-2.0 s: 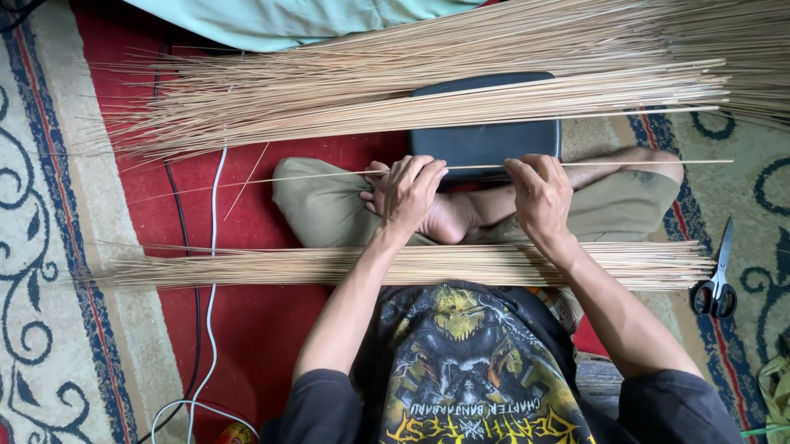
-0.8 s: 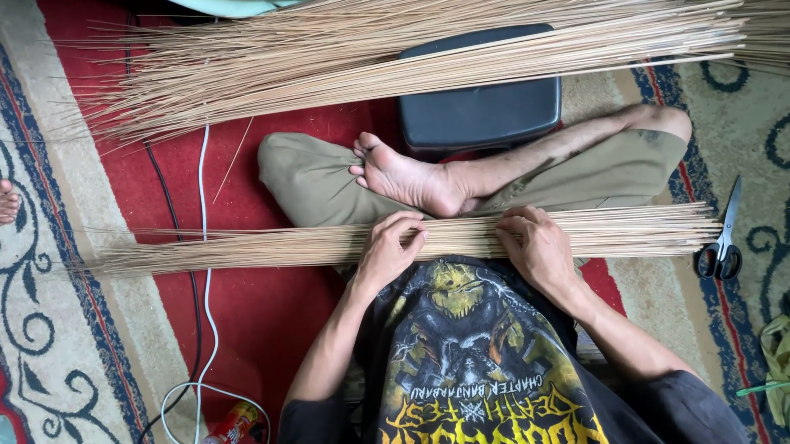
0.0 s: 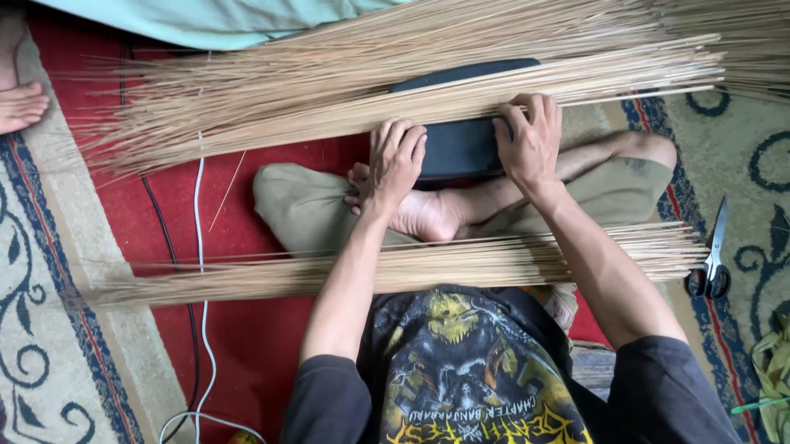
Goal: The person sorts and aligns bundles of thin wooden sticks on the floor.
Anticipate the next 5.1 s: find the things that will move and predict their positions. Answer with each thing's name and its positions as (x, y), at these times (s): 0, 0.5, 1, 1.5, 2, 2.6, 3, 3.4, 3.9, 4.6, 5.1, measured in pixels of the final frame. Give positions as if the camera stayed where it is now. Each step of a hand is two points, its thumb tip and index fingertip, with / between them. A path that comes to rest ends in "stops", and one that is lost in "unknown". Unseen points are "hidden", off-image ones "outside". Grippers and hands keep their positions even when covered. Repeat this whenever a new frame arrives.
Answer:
thin wooden stick: hidden hidden (432, 126) (426, 133) (408, 163) (404, 250) hidden hidden hidden hidden hidden
narrow bundle of thin wooden sticks: (407, 268) (407, 268) (407, 268) (407, 268) (407, 268) (394, 274) (394, 275) (396, 272) (397, 279) stops
left hand: (427, 132)/(427, 129) (429, 130)/(430, 126) (426, 130)/(431, 126) (425, 136)/(432, 129) (418, 165)/(424, 157) (415, 257)/(413, 251) (415, 268)/(411, 265) (414, 266)/(406, 265) (413, 271)/(412, 271) (415, 243)/(410, 227) (423, 153)/(419, 149)
right hand: (495, 119)/(501, 112) (488, 115)/(491, 116) (488, 115)/(495, 116) (488, 122)/(493, 118) (489, 152)/(490, 149) (479, 252)/(484, 248) (477, 265)/(480, 261) (479, 264)/(481, 248) (483, 269)/(479, 263) (484, 240)/(483, 226) (492, 144)/(494, 138)

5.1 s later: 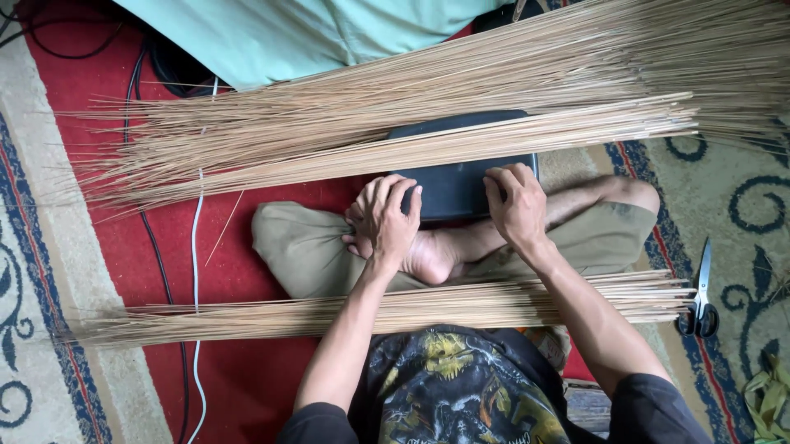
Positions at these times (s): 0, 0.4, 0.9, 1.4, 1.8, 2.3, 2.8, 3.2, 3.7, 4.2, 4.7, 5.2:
thin wooden stick: hidden hidden hidden hidden hidden (398, 173) (366, 206) (378, 252) hidden hidden hidden hidden
left hand: (421, 187)/(417, 183) (439, 164)/(435, 157) (434, 161)/(437, 157) (435, 159)/(435, 155) (437, 160)/(433, 158) (436, 168)/(431, 162) (431, 202)/(427, 194) (415, 253)/(412, 247) (404, 302)/(401, 298) (401, 303)/(401, 299) (400, 301)/(400, 295) (401, 270)/(401, 267)
right hand: (486, 179)/(488, 174) (478, 155)/(480, 147) (476, 154)/(478, 154) (477, 153)/(481, 151) (477, 152)/(481, 150) (481, 159)/(482, 156) (483, 193)/(481, 191) (489, 245)/(489, 242) (514, 287)/(510, 285) (514, 292)/(512, 289) (511, 292)/(511, 276) (502, 271)/(503, 248)

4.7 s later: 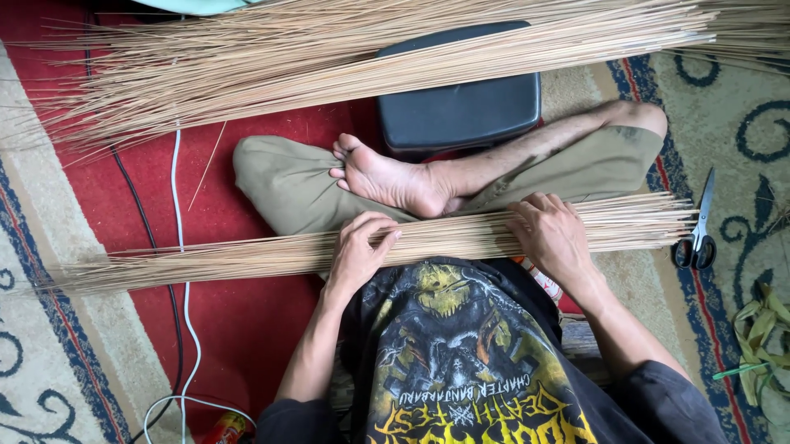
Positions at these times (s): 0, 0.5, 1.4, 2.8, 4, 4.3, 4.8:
long thin wooden stick: hidden hidden hidden (477, 102) (453, 97) (446, 110) (421, 186)
left hand: (399, 233)/(399, 227) (399, 201)/(399, 198) (461, 120)/(448, 77) (432, 111)/(447, 79) (440, 101)/(438, 94) (433, 112)/(430, 107) (408, 188)/(411, 182)
right hand: (512, 224)/(512, 209) (503, 202)/(504, 178) (505, 97)/(514, 98) (670, 112)/(711, 100) (505, 84)/(509, 84) (500, 104)/(506, 104) (486, 184)/(489, 178)

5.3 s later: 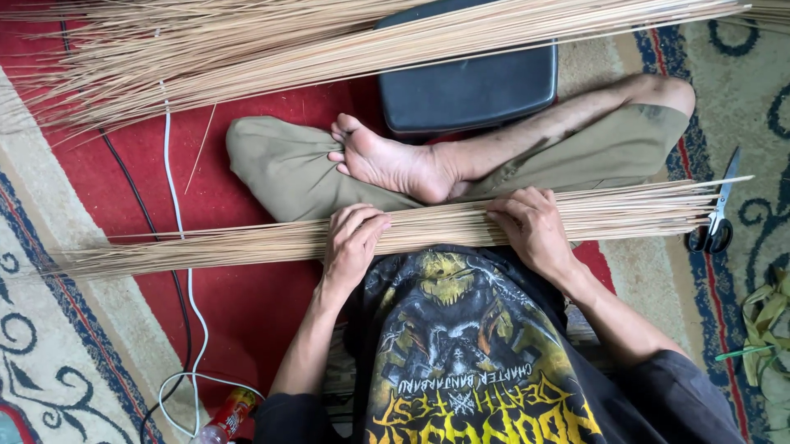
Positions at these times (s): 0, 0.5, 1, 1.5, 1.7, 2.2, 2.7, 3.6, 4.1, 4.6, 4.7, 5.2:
thin wooden stick: hidden hidden hidden hidden hidden (420, 82) (420, 85) (405, 87) (402, 86) (401, 103) (398, 108) (382, 191)
left hand: (389, 223)/(392, 218) (385, 223)/(384, 222) (410, 198)/(407, 192) (421, 99)/(419, 92) (426, 84)/(423, 79) (428, 81)/(428, 79) (428, 84)/(426, 83) (428, 80)/(425, 80) (431, 82)/(428, 82) (428, 100)/(427, 93) (419, 107)/(417, 100) (392, 195)/(395, 192)
right hand: (486, 217)/(488, 211) (488, 222)/(485, 221) (495, 197)/(494, 188) (511, 87)/(514, 79) (507, 75)/(514, 66) (506, 71)/(508, 71) (470, 87)/(485, 77) (449, 82)/(456, 89) (607, 81)/(608, 92) (526, 88)/(530, 79) (523, 95)/(528, 88) (499, 186)/(502, 183)

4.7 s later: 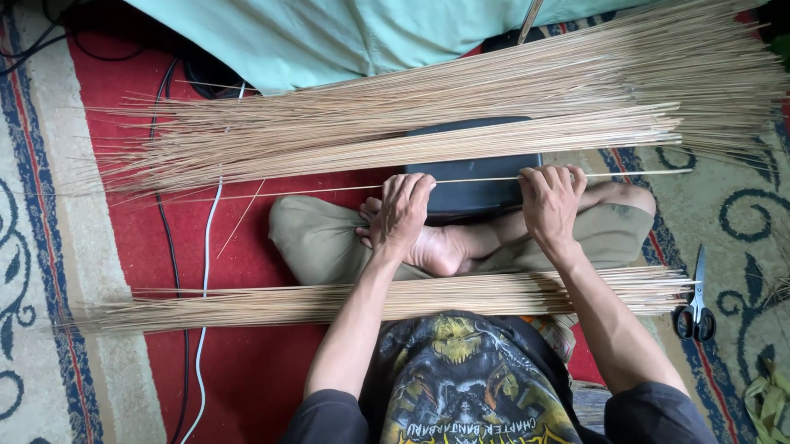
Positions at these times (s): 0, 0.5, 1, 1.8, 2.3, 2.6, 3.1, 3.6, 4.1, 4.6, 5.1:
thin wooden stick: (416, 184) (399, 253) hidden hidden hidden hidden hidden hidden hidden hidden hidden
thin wooden stick: hidden hidden hidden hidden hidden hidden hidden (400, 176) (384, 242) hidden hidden
left hand: (434, 184)/(433, 178) (410, 256)/(412, 254) (406, 296)/(406, 291) (407, 244)/(409, 231) (424, 162)/(424, 161) (436, 163)/(434, 164) (435, 161)/(434, 160) (432, 174)/(435, 169) (414, 241)/(410, 240) (404, 301)/(400, 300) (404, 301)/(402, 291)
right hand: (519, 177)/(523, 172) (503, 251)/(505, 249) (501, 293)/(503, 287) (505, 242)/(508, 234) (505, 163)/(510, 155) (500, 161)/(502, 157) (499, 155)/(504, 156) (503, 170)/(506, 167) (488, 240)/(491, 237) (484, 297)/(487, 292) (487, 302)/(485, 295)

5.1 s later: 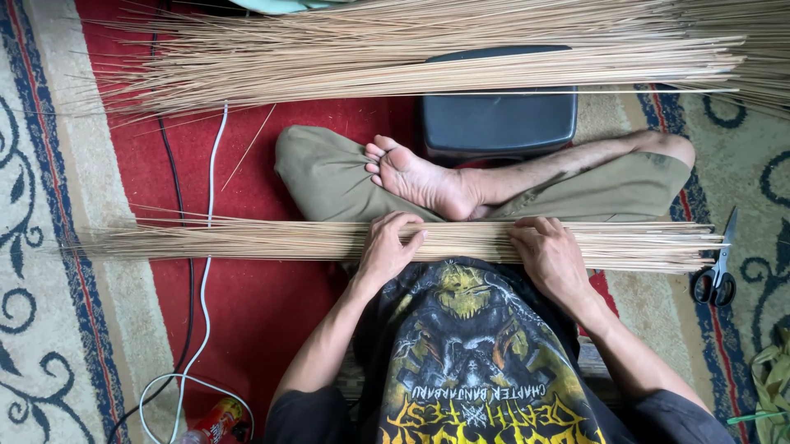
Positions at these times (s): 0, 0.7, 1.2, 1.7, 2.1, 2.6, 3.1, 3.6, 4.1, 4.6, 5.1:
thin wooden stick: (444, 94) (449, 94) (452, 99) stops
left hand: (425, 233)/(424, 224) (468, 105)/(467, 94) (472, 97)/(467, 95) (472, 94)/(468, 93) (474, 88)/(469, 89) (474, 90)/(469, 90) stops
right hand: (511, 241)/(509, 234) (533, 102)/(540, 92) (532, 95)/(534, 96) (530, 93)/(534, 93) (543, 102)/(545, 105) (512, 90)/(517, 88) (511, 90)/(515, 89) (516, 85)/(520, 85) (552, 91)/(557, 90) (524, 89)/(527, 88) (523, 95)/(524, 92)

